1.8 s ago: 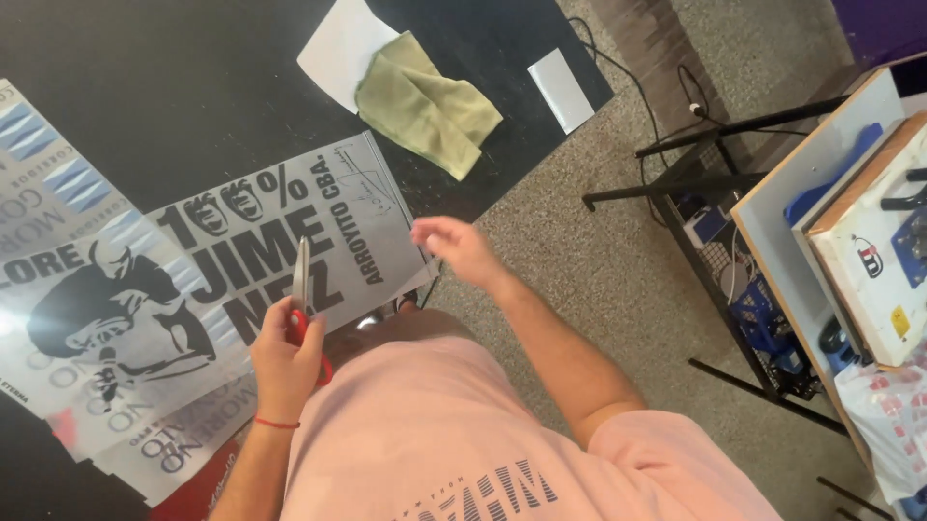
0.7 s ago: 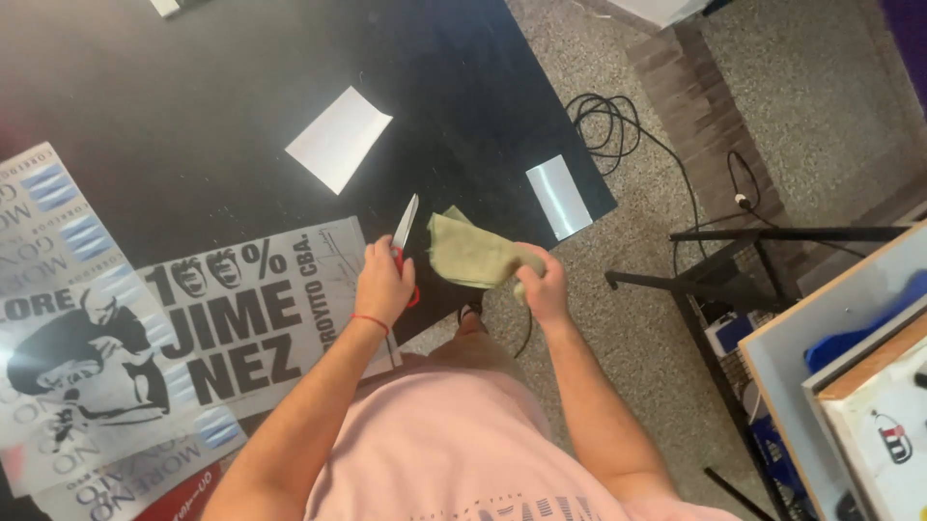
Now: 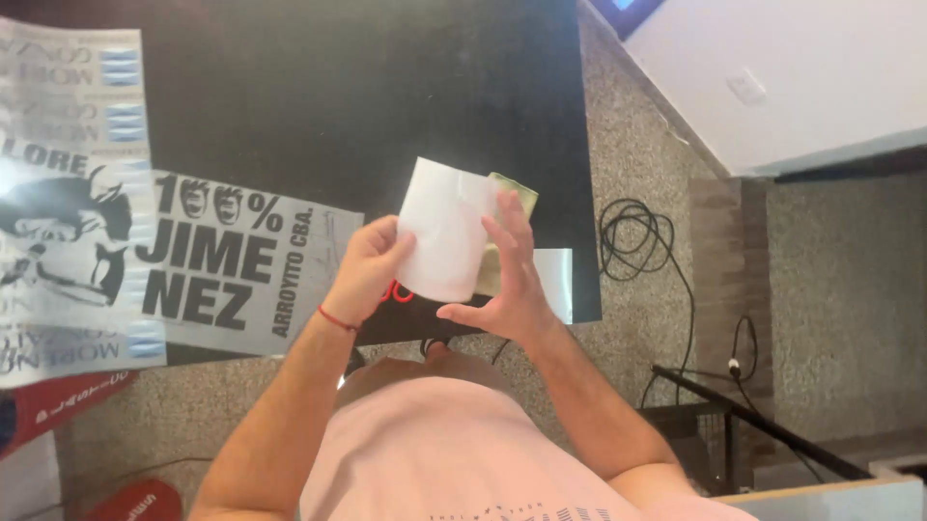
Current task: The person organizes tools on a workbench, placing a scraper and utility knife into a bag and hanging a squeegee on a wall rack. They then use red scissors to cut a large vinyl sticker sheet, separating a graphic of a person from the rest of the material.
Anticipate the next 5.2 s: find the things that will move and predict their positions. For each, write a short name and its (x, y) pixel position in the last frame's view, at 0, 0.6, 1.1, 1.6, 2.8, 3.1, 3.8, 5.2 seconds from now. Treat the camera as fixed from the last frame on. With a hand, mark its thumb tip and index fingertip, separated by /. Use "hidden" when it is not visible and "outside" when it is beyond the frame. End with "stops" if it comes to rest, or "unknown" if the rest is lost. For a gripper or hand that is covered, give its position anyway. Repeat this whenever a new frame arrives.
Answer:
white backing paper: (445, 230) outside outside outside hidden hidden hidden hidden
vinyl sticker sheet with singer graphic: (174, 253) (174, 253) (174, 253) (174, 253) (174, 253) (174, 253) (174, 253) (190, 230)
left hand: (416, 236)/(425, 231) outside outside outside outside outside (140, 506)/(143, 472) (286, 319)/(285, 318)
right hand: (435, 311)/(482, 216) outside outside outside outside outside (257, 467)/(288, 436) (377, 282)/(422, 270)

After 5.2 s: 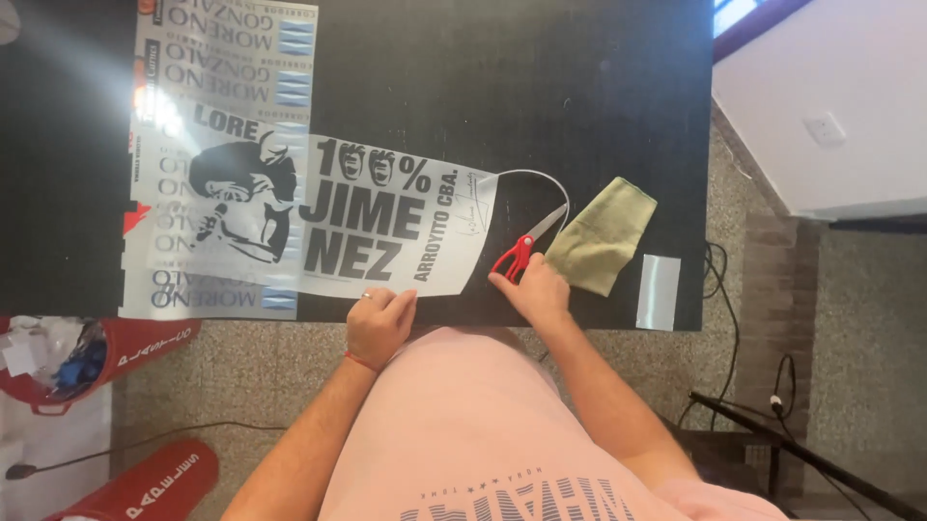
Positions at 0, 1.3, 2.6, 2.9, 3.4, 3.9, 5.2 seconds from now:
red-handled scissors: (526, 245) (470, 344) (454, 317) (454, 307) (457, 303) (454, 278) (455, 238)
vinyl sticker sheet with singer graphic: (333, 205) (336, 196) (351, 208) (351, 219) stops
left hand: (411, 300)/(412, 299) (413, 291)/(413, 286) (429, 288)/(425, 289) (427, 296)/(427, 297) (397, 261)/(372, 213) (387, 259)/(360, 207) (386, 262)/(359, 207)
right hand: (492, 276)/(532, 270) (447, 382)/(457, 347) (440, 327)/(442, 332) (438, 311)/(441, 320) (441, 309)/(444, 319) (436, 284)/(452, 291) (439, 239)/(452, 251)

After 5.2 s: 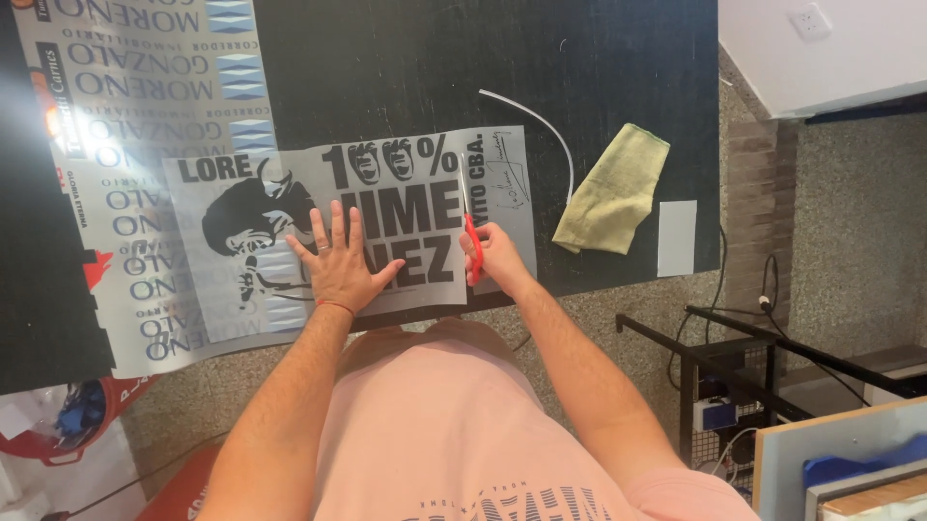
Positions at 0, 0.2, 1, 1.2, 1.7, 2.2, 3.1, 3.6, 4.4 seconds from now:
red-handled scissors: (469, 224) (468, 212) (466, 195) (464, 187) (462, 192) (500, 210) (517, 330) (462, 332) (445, 309)
vinyl sticker sheet with singer graphic: (352, 232) (352, 232) (352, 232) (352, 232) (352, 232) (362, 230) (407, 219) (408, 213) (391, 204)
left hand: (399, 263)/(357, 209) (399, 263)/(356, 208) (399, 262)/(355, 208) (399, 263)/(356, 208) (399, 261)/(355, 207) (338, 249)/(291, 216) (416, 310)/(408, 285) (422, 301)/(409, 279) (397, 243)/(360, 204)
right hand: (455, 231)/(466, 237) (452, 220)/(466, 224) (448, 200)/(465, 207) (447, 194)/(466, 200) (445, 211)/(466, 205) (484, 244)/(502, 209) (510, 367)/(508, 339) (456, 354)/(455, 346) (435, 331)/(438, 323)

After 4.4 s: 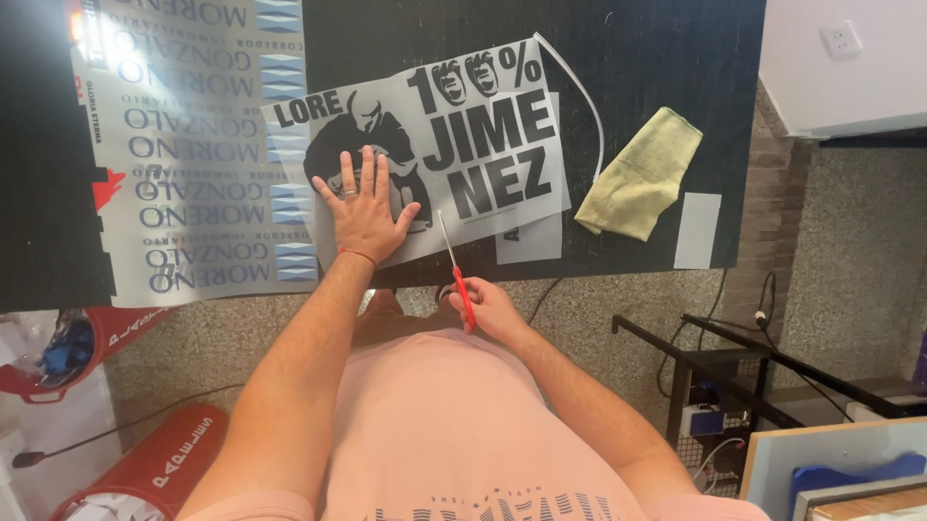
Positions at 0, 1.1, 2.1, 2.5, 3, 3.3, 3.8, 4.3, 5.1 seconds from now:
red-handled scissors: (458, 276) (451, 253) (437, 213) (436, 210) (428, 190) (426, 186) (416, 162) (405, 137) (406, 148)
vinyl sticker sheet with singer graphic: (420, 156) (420, 156) (420, 156) (420, 156) (420, 156) (420, 156) (420, 156) (420, 156) (362, 174)
left hand: (417, 203)/(383, 158) (421, 207)/(382, 159) (424, 211)/(383, 160) (419, 206)/(384, 160) (419, 206)/(384, 160) (419, 206)/(385, 160) (418, 206)/(386, 161) (418, 206)/(385, 161) (371, 189)/(350, 154)
right hand: (447, 297)/(449, 290) (437, 271)/(443, 270) (424, 229)/(433, 234) (424, 231)/(432, 235) (411, 200)/(420, 209) (410, 199)/(421, 208) (398, 177)/(411, 187) (387, 146)/(401, 159) (413, 186)/(410, 157)

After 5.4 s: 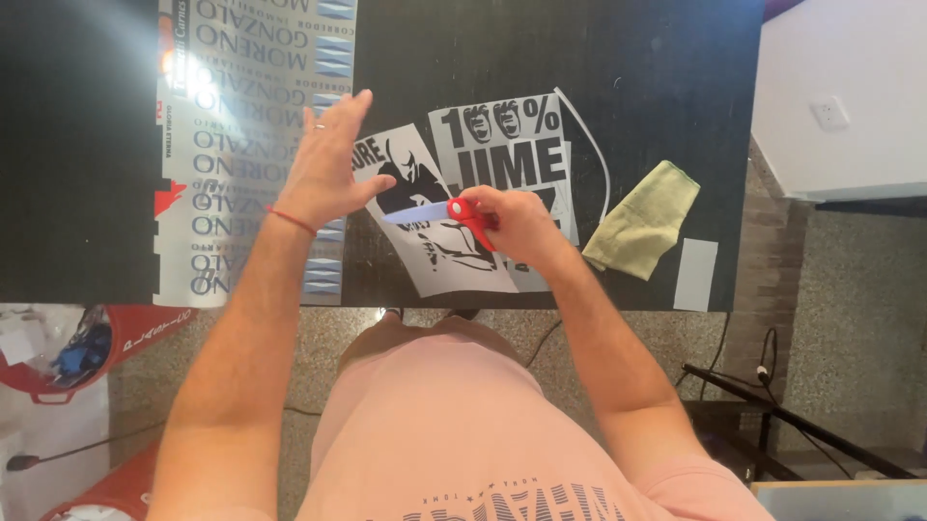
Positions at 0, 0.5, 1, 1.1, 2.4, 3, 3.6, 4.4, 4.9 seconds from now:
red-handled scissors: (449, 214) (596, 211) (549, 284) (533, 286) (510, 284) (514, 275) (525, 276) (538, 272) (534, 269)
vinyl sticker sheet with singer graphic: (423, 217) (435, 207) (414, 163) (407, 160) (394, 159) (408, 174) (437, 199) (441, 228) (442, 233)
left hand: (392, 184)/(371, 95) (381, 175)/(376, 179) (314, 177)/(316, 187) (305, 176)/(305, 186) (298, 191)/(300, 197) (309, 192)/(310, 199) (342, 205)/(340, 213) (348, 218)/(344, 227) (357, 222)/(354, 232)
right hand: (470, 221)/(462, 201) (565, 223)/(587, 193) (530, 311)/(532, 291) (518, 317)/(516, 300) (497, 310)/(497, 300) (498, 305)/(503, 294) (504, 303)/(506, 291) (527, 290)/(512, 266) (512, 286)/(513, 278)

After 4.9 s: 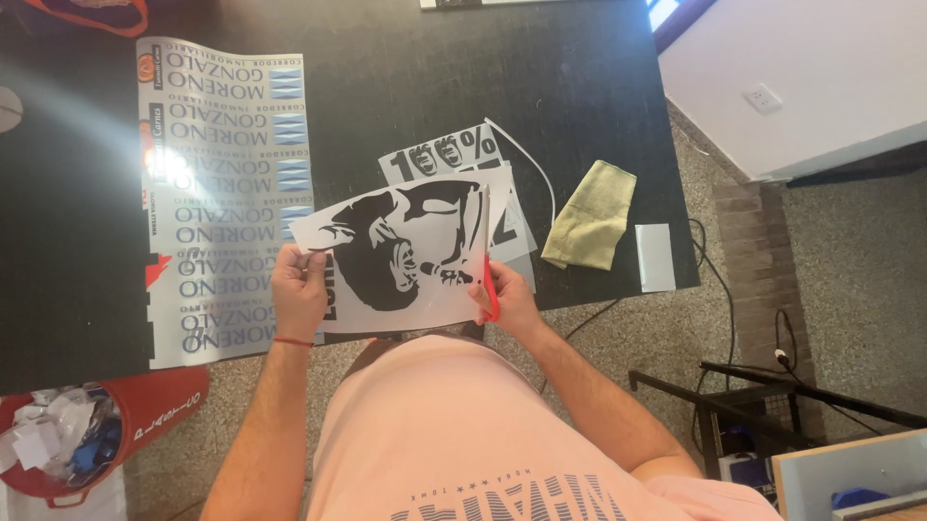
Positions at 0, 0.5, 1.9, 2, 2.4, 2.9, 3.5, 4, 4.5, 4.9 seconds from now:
red-handled scissors: (488, 268) (487, 263) (455, 225) (450, 228) (554, 175) (518, 204) (493, 214) (504, 241) (494, 282) (496, 288)
vinyl sticker sheet with singer graphic: (403, 253) (391, 272) (379, 218) (388, 237) (453, 234) (399, 234) (386, 246) (356, 223) (353, 210) (362, 227)
left hand: (319, 252)/(318, 261) (319, 259)/(319, 265) (361, 242)/(288, 209) (402, 237)/(345, 170) (399, 219)/(397, 224) (326, 222)/(323, 224) (312, 247)/(319, 251) (268, 229)/(277, 231) (253, 206)/(261, 214) (261, 208)/(264, 216)
right hand: (469, 285)/(472, 280) (477, 272)/(473, 274) (466, 236)/(453, 214) (473, 234)/(454, 211) (525, 207)/(558, 167) (477, 244)/(493, 218) (462, 252)/(476, 228) (480, 269)/(480, 250) (491, 324)/(480, 297) (493, 327)/(485, 304)

